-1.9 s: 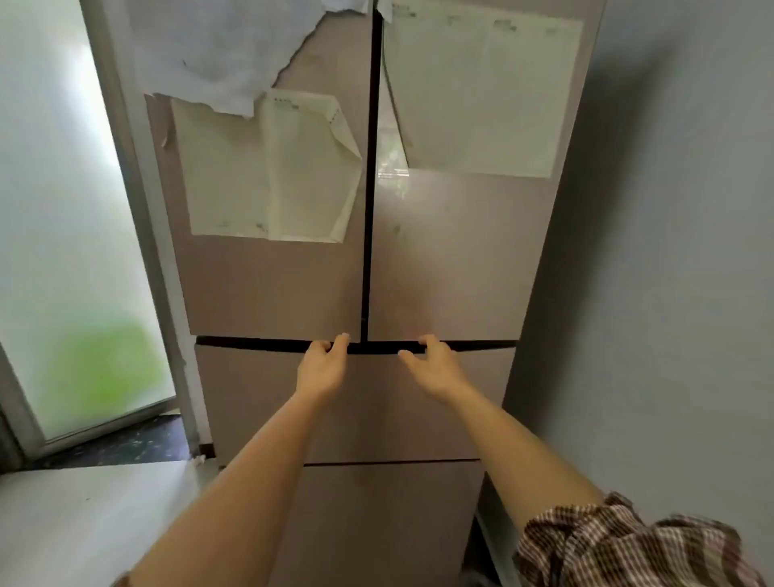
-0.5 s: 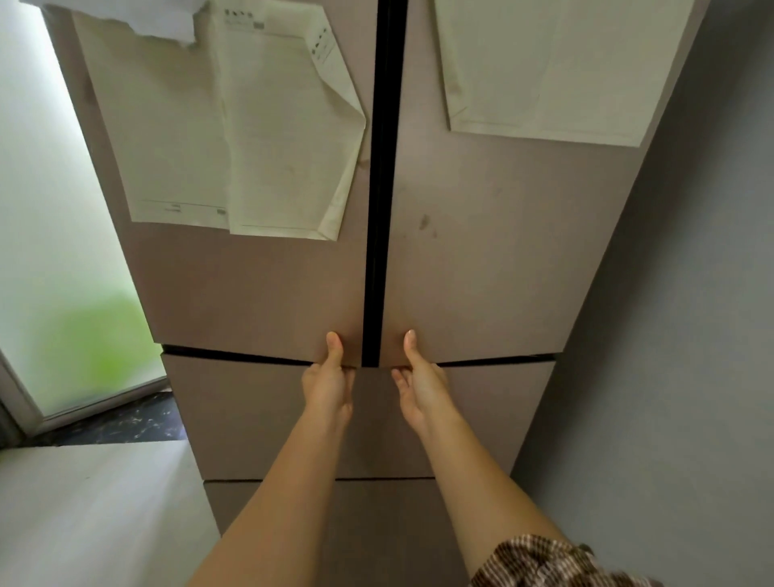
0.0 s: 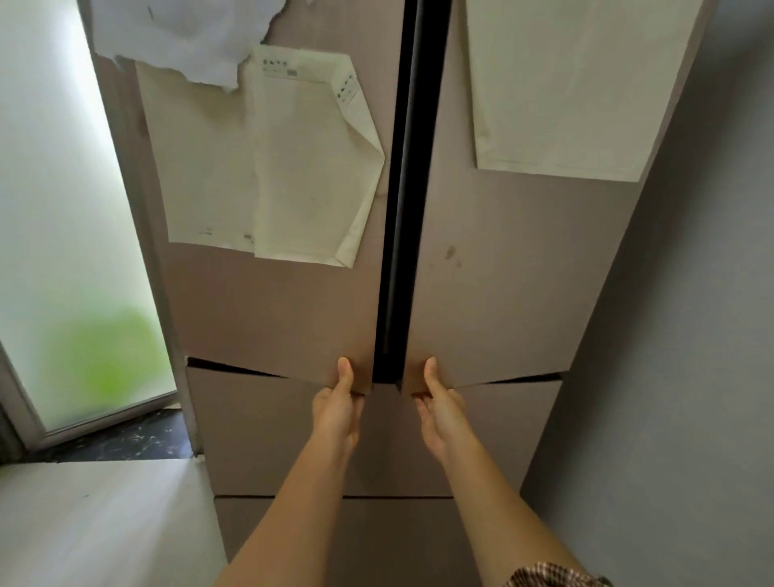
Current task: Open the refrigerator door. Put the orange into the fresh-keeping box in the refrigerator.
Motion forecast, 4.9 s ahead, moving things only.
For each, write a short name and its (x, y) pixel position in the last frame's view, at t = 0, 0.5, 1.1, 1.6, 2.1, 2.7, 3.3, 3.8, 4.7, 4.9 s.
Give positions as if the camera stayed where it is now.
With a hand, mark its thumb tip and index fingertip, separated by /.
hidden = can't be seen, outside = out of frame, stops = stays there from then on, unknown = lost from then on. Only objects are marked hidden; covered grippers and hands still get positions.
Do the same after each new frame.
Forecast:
left refrigerator door: (254, 182) (242, 181) (154, 115) outside outside outside stops
right refrigerator door: (538, 188) (565, 185) (704, 113) outside outside outside stops
left hand: (346, 360)/(361, 378) (268, 414)/(287, 423) (320, 443)/(300, 371) (240, 467)/(188, 366) (207, 438)/(104, 370) outside unknown
right hand: (426, 361)/(425, 377) (508, 405)/(489, 412) (538, 450)/(558, 370) (610, 468)/(710, 398) (630, 445)/(771, 405) (86, 572)/(142, 430) unknown

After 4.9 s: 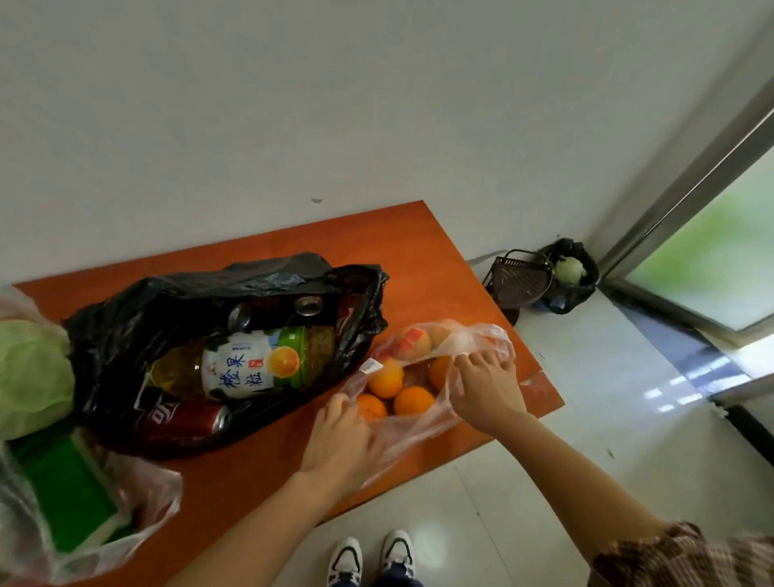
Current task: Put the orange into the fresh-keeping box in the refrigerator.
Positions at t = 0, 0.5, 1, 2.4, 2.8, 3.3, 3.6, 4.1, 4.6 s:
left hand: (386, 430)/(368, 442) (371, 440)/(369, 393) (389, 436)/(358, 387) unknown
right hand: (449, 382)/(452, 361) (401, 416)/(409, 387) (410, 423)/(411, 382) unknown

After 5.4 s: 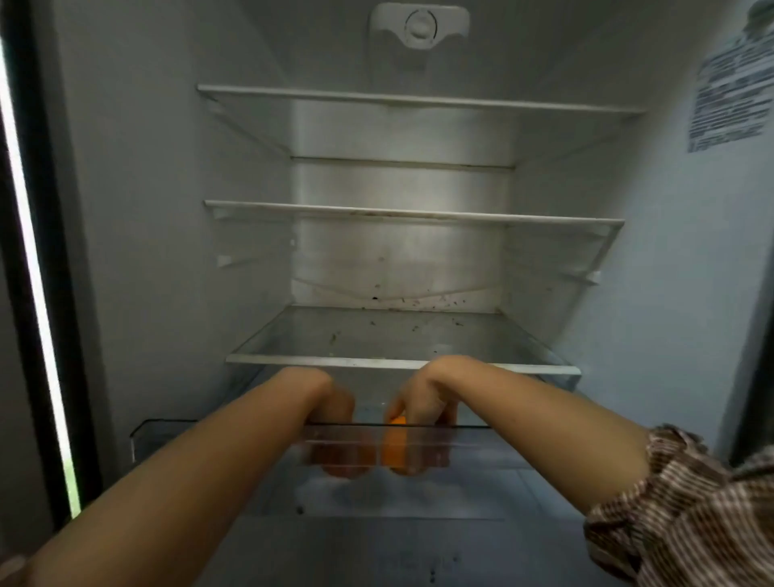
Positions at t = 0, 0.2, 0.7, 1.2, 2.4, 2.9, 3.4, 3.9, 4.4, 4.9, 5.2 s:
orange: (347, 453) (341, 486) (332, 511) stops
orange: (406, 444) (396, 479) (406, 518) stops
left hand: (347, 452)/(328, 447) (339, 463)/(327, 461) (348, 373)/(342, 365) outside/(272, 522) unknown
right hand: (410, 459)/(398, 449) (407, 472)/(393, 465) (407, 397)/(402, 385) outside/(403, 528) unknown

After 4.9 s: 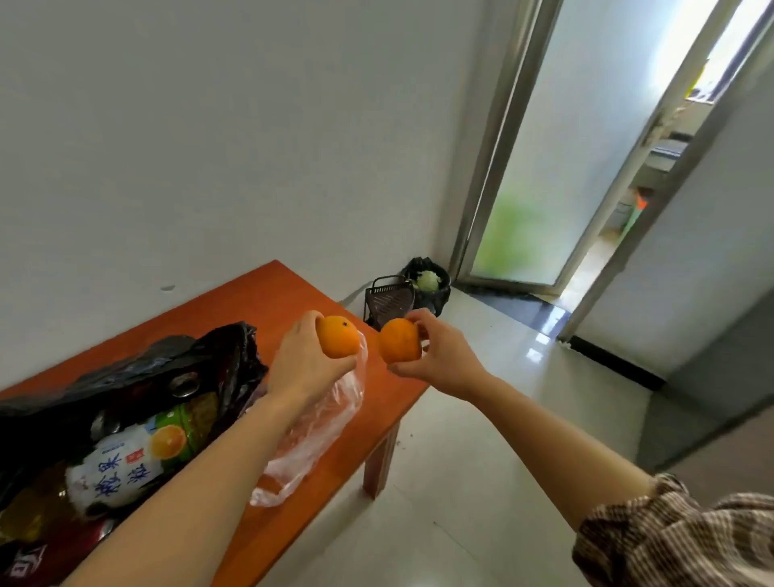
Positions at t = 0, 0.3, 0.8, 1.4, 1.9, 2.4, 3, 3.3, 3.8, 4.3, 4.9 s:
orange: (337, 338) (509, 294) outside outside outside outside outside outside outside outside hidden
orange: (399, 341) (602, 321) outside outside outside outside outside outside outside outside hidden
left hand: (359, 355)/(329, 318) (535, 323)/(504, 271) outside outside outside outside outside outside outside outside outside
right hand: (385, 368)/(399, 318) (572, 345)/(604, 296) outside outside outside outside outside outside outside outside outside

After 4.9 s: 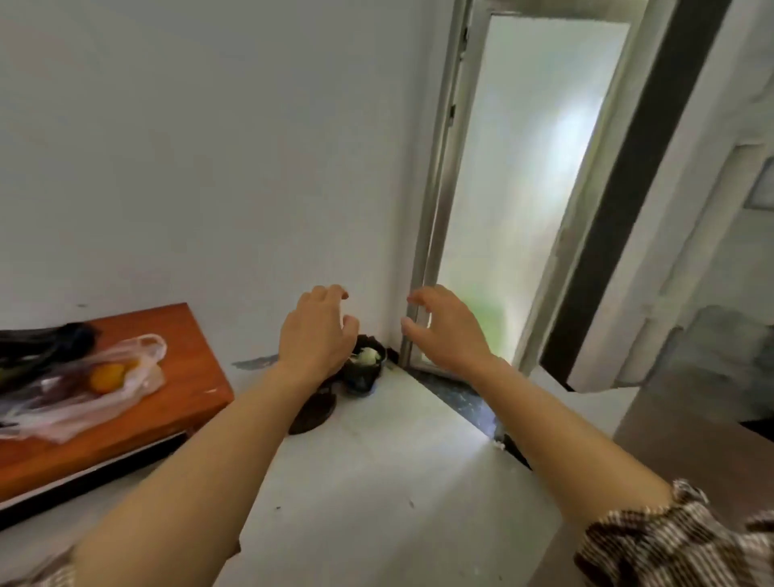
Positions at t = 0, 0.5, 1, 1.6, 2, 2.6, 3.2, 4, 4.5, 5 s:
orange: (106, 378) (106, 378) (106, 378) (122, 373) (126, 378) (105, 352) (228, 329) (751, 324) outside outside
orange: hidden hidden (119, 347) (133, 357) (138, 362) (128, 341) (250, 328) outside outside outside
left hand: (348, 309)/(345, 286) (138, 328)/(137, 317) (101, 360)/(109, 356) (113, 374)/(130, 349) (108, 378)/(131, 356) (107, 352)/(110, 338) (228, 340)/(233, 312) outside outside outside
right hand: (402, 315)/(406, 294) (199, 323)/(206, 307) (132, 354)/(134, 344) (138, 366)/(142, 352) (144, 368)/(148, 349) (116, 353)/(138, 332) (236, 346)/(272, 315) outside outside outside

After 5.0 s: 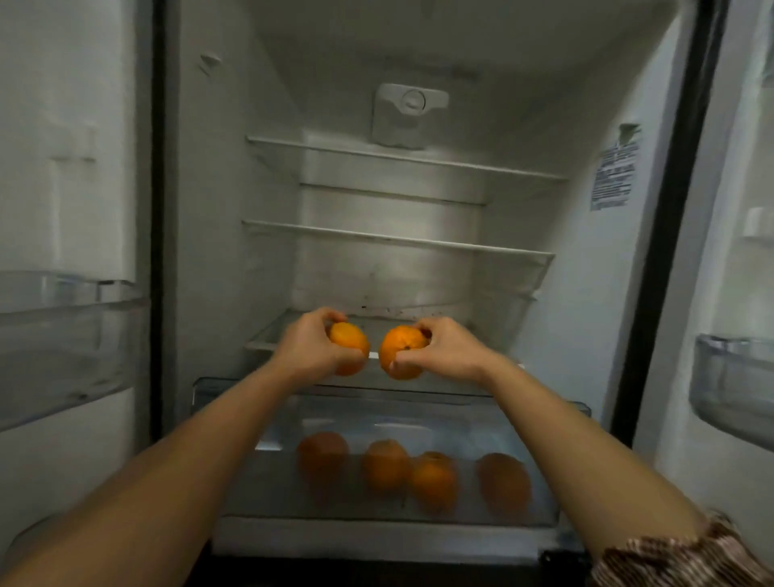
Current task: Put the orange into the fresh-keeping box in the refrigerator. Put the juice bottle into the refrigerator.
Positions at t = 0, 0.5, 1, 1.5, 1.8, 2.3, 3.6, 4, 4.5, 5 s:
clear fresh-keeping drawer: (389, 454) (389, 454) (389, 454) (389, 454) (389, 453) (384, 428) (370, 434) (370, 434) hidden hidden
orange: (347, 347) (296, 402) (276, 440) (275, 441) (275, 441) (275, 441) hidden hidden hidden hidden
orange: (404, 351) (367, 403) (358, 429) (353, 429) hidden hidden hidden hidden hidden hidden
left hand: (364, 359)/(347, 320) (315, 396)/(302, 399) (296, 401)/(294, 401) (336, 345)/(338, 344) (363, 402)/(362, 388) (374, 381)/(363, 372) (229, 488)/(225, 430) unknown
right hand: (391, 365)/(408, 351) (358, 405)/(368, 396) (365, 428)/(362, 425) (388, 360)/(389, 349) (420, 404)/(436, 385) (422, 388)/(424, 371) (318, 460)/(328, 419) unknown

